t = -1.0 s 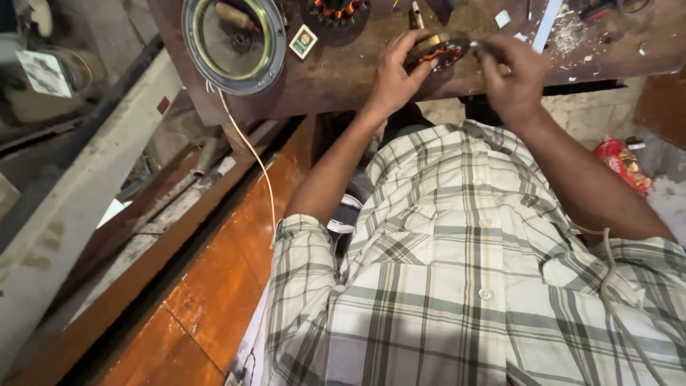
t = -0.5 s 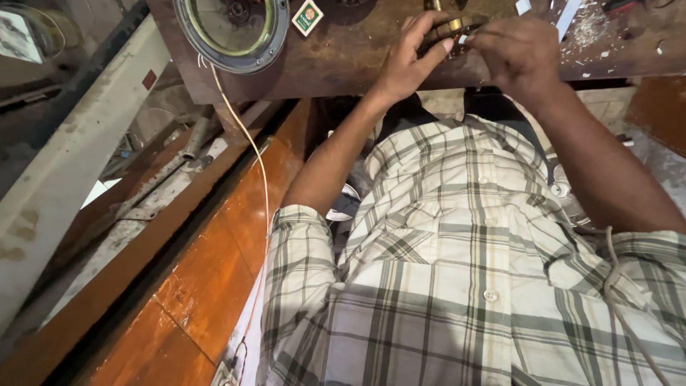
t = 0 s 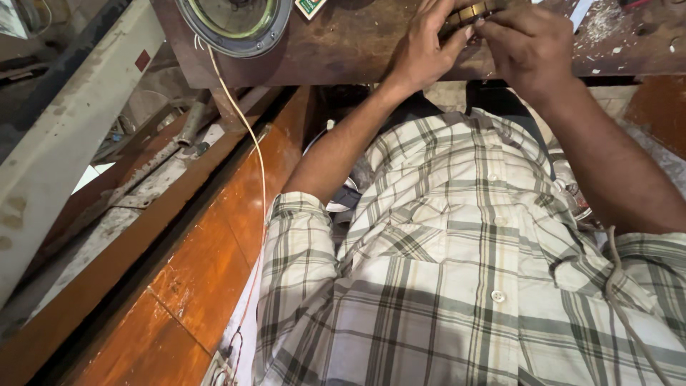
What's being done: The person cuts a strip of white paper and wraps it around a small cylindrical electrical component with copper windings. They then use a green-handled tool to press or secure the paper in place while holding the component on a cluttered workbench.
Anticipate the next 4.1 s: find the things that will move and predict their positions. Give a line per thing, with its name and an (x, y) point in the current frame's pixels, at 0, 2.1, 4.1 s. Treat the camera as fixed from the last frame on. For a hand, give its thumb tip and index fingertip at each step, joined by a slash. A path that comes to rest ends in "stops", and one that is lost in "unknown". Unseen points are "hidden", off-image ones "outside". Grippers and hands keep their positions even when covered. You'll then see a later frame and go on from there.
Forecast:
left hand: (468, 31)/(468, 1) (467, 32)/outside (463, 30)/outside
right hand: (489, 29)/(484, 28) outside unknown

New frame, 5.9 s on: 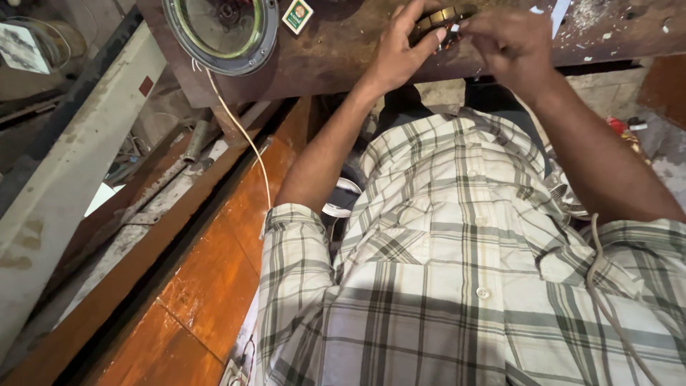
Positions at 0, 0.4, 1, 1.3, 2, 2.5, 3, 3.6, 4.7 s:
copper-wound stator with metal shaft: (439, 23) (445, 17) (443, 65) (441, 77) (441, 74) (445, 59) (441, 25) stops
green-handled screwdriver: hidden hidden hidden hidden hidden hidden outside (496, 2) hidden
left hand: (444, 30)/outside (448, 28)/outside (443, 83)/(441, 49) (437, 98)/(436, 66) (437, 89)/(435, 61) (446, 68)/(441, 44) (445, 31)/outside (448, 27)/outside (446, 30)/outside
right hand: (473, 32)/(465, 31) (468, 33)/(466, 33) (453, 67)/(463, 32) (453, 83)/(453, 60) (451, 77)/(452, 51) (468, 51)/(477, 17) outside (465, 15)/(479, 11) unknown

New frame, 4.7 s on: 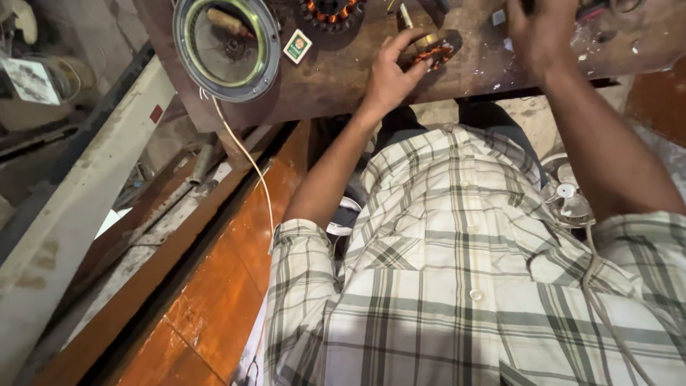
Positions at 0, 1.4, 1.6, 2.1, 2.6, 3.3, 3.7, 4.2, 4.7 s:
copper-wound stator with metal shaft: (428, 50) (433, 69) (428, 103) (426, 92) (426, 99) (430, 95) (424, 56) (423, 55) (428, 53)
left hand: (433, 58)/(425, 23) (436, 86)/(429, 51) (423, 119)/(418, 91) (424, 107)/(420, 81) (417, 109)/(419, 86) (424, 104)/(421, 82) (427, 67)/(418, 35) (433, 63)/(424, 40) (441, 59)/(433, 36)

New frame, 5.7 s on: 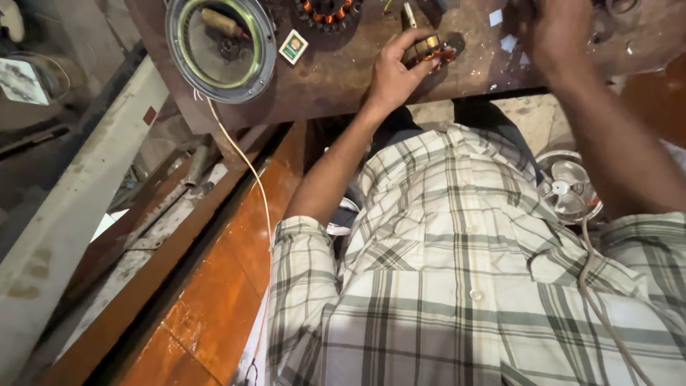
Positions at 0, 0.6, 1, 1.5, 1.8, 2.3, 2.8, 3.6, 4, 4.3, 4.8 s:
copper-wound stator with metal shaft: (428, 50) (423, 54) (428, 45) (429, 43) (429, 43) (410, 47) (427, 72) (427, 53) (429, 35) (431, 42) (433, 39)
small white paper piece: (495, 17) (451, 51) (438, 54) (437, 48) (439, 48) hidden hidden hidden hidden hidden hidden
left hand: (437, 57)/(433, 29) (429, 67)/(419, 35) (427, 57)/(425, 35) (433, 55)/(429, 27) (437, 52)/(431, 25) (420, 56)/(412, 33) (418, 84)/(424, 60) (424, 65)/(427, 40) (438, 39)/(430, 4) (440, 38)/(426, 4) (441, 42)/(433, 16)

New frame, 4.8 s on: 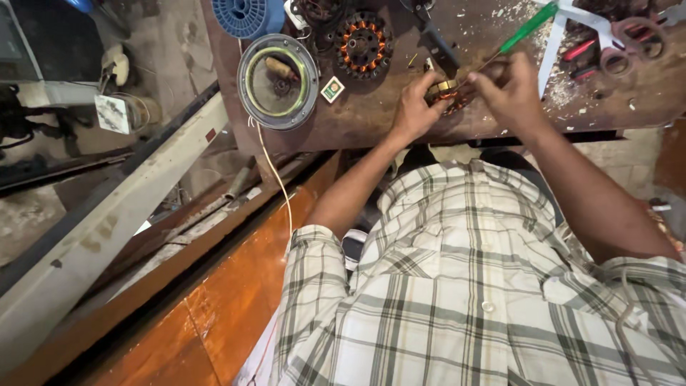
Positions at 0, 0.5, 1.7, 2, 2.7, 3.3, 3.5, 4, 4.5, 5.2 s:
green-handled screwdriver: (511, 44) (500, 87) (518, 31) (522, 17) stops
small white paper piece: hidden hidden (507, 100) (493, 99) (471, 74) stops
left hand: (454, 95)/(447, 75) (454, 95)/(448, 73) (446, 105)/(446, 81) (459, 106)/(449, 80) (463, 83)/(467, 72) (463, 88)/(466, 77) (461, 85)/(463, 75) (459, 82)/(457, 75) (459, 84)/(464, 71) (460, 86)/(462, 73)
right hand: (475, 72)/(489, 56) (468, 94)/(476, 85) (512, 105)/(515, 97) (498, 101)/(502, 96) (476, 78)/(479, 65) (476, 80)/(475, 74) (479, 80)/(477, 70) (479, 75)/(478, 68) (473, 76)/(474, 64) (472, 81)/(472, 74)

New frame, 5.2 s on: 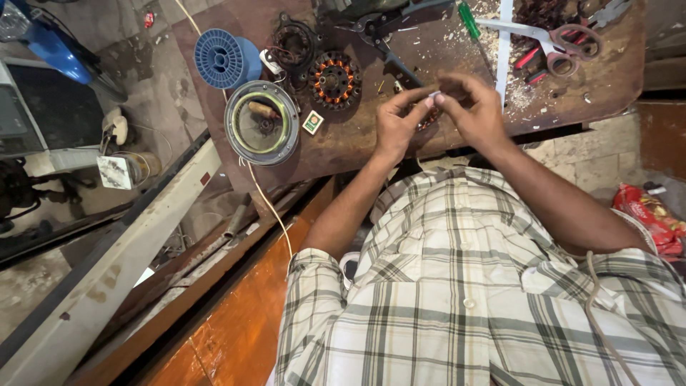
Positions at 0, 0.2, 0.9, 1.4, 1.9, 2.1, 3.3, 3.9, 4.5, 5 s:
copper-wound stator with metal shaft: (423, 116) (423, 116) (423, 116) (423, 116) (423, 116) (413, 111) (416, 114) (415, 112) (424, 149) (420, 146)
small white paper piece: (434, 94) (437, 101) (435, 105) (429, 98) hidden hidden (425, 117) hidden hidden hidden
left hand: (430, 102)/(431, 90) (432, 103)/(429, 90) (431, 105)/(429, 93) (423, 106)/(412, 81) (424, 108)/(405, 80) (421, 109)/(409, 83) (418, 118)/(415, 101) (420, 116)/(415, 104) (422, 159)/(415, 137) (421, 156)/(411, 136)
right hand: (440, 96)/(439, 90) (444, 100)/(442, 94) (441, 105)/(439, 97) (435, 105)/(431, 90) (443, 104)/(438, 91) (467, 79)/(460, 69) (436, 117)/(432, 116) (430, 117)/(427, 113) (434, 150)/(427, 132) (431, 151)/(427, 132)

